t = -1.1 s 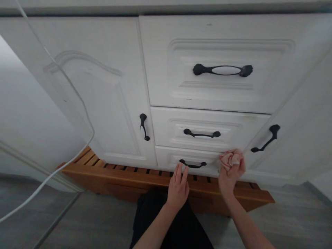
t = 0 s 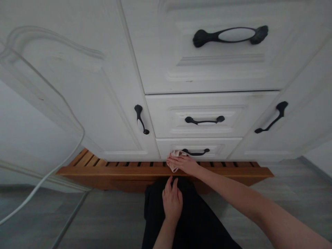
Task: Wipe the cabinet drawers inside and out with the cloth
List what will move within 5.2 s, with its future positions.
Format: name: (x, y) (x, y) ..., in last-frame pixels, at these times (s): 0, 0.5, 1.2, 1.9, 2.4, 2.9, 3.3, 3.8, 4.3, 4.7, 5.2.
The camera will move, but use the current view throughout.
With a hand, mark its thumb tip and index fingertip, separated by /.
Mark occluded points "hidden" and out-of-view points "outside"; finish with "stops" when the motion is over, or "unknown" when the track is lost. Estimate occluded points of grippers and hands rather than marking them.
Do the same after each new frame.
pink and white patterned cloth: (176, 160) (236, 168) (188, 149) (213, 165) (175, 161) (261, 176) (271, 221) (239, 228) (212, 191) (209, 190) (208, 190)
left hand: (174, 189)/(177, 179) (176, 189)/(178, 179) (176, 189)/(177, 179) (176, 189)/(178, 180) (175, 189)/(177, 180) (178, 188)/(180, 180) (229, 209)/(230, 197) (242, 199)/(238, 198) (239, 186)/(238, 185) (235, 183)/(233, 182) (235, 182)/(232, 181)
right hand: (179, 165)/(167, 162) (243, 170)/(232, 162) (187, 154)/(176, 152) (211, 171)/(203, 162) (174, 164)/(166, 163) (266, 182)/(257, 173) (274, 210)/(268, 201) (255, 228)/(246, 216) outside/(233, 248) outside outside

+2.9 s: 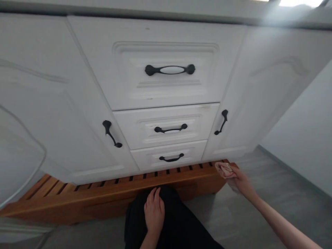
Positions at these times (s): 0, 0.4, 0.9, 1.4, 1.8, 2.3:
pink and white patterned cloth: (225, 170) (233, 207) (210, 222) (187, 193) (185, 193) (184, 193)
left hand: (157, 198)/(159, 189) (201, 206)/(201, 194) (211, 193)/(209, 194) (208, 183)/(208, 181) (205, 180)/(204, 180) (204, 180)/(203, 179)
right hand: (229, 174)/(223, 168) (233, 196)/(231, 191) (218, 216)/(213, 208) (202, 239)/(197, 239) outside outside

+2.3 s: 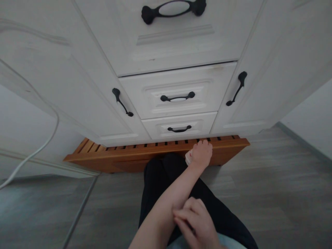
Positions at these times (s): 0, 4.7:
white drawer with black handle: (177, 94) (176, 105)
left hand: (210, 149)/(209, 149) (189, 110)/(184, 109)

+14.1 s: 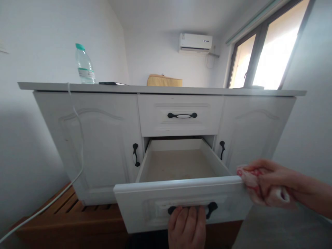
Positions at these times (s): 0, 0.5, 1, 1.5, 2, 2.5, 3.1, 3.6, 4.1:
pink and white patterned cloth: hidden hidden hidden (208, 143) (163, 144) (187, 149) (211, 155) (174, 160) (152, 159)
white drawer with black handle: (190, 206) (185, 171) (180, 152) stops
left hand: (196, 219)/(203, 209) (189, 181)/(191, 175) (180, 160)/(184, 153) (160, 216)/(160, 202) (160, 229)/(159, 220) (159, 229)/(161, 223) (160, 230)/(162, 224) (159, 231)/(163, 224) (157, 232)/(160, 224)

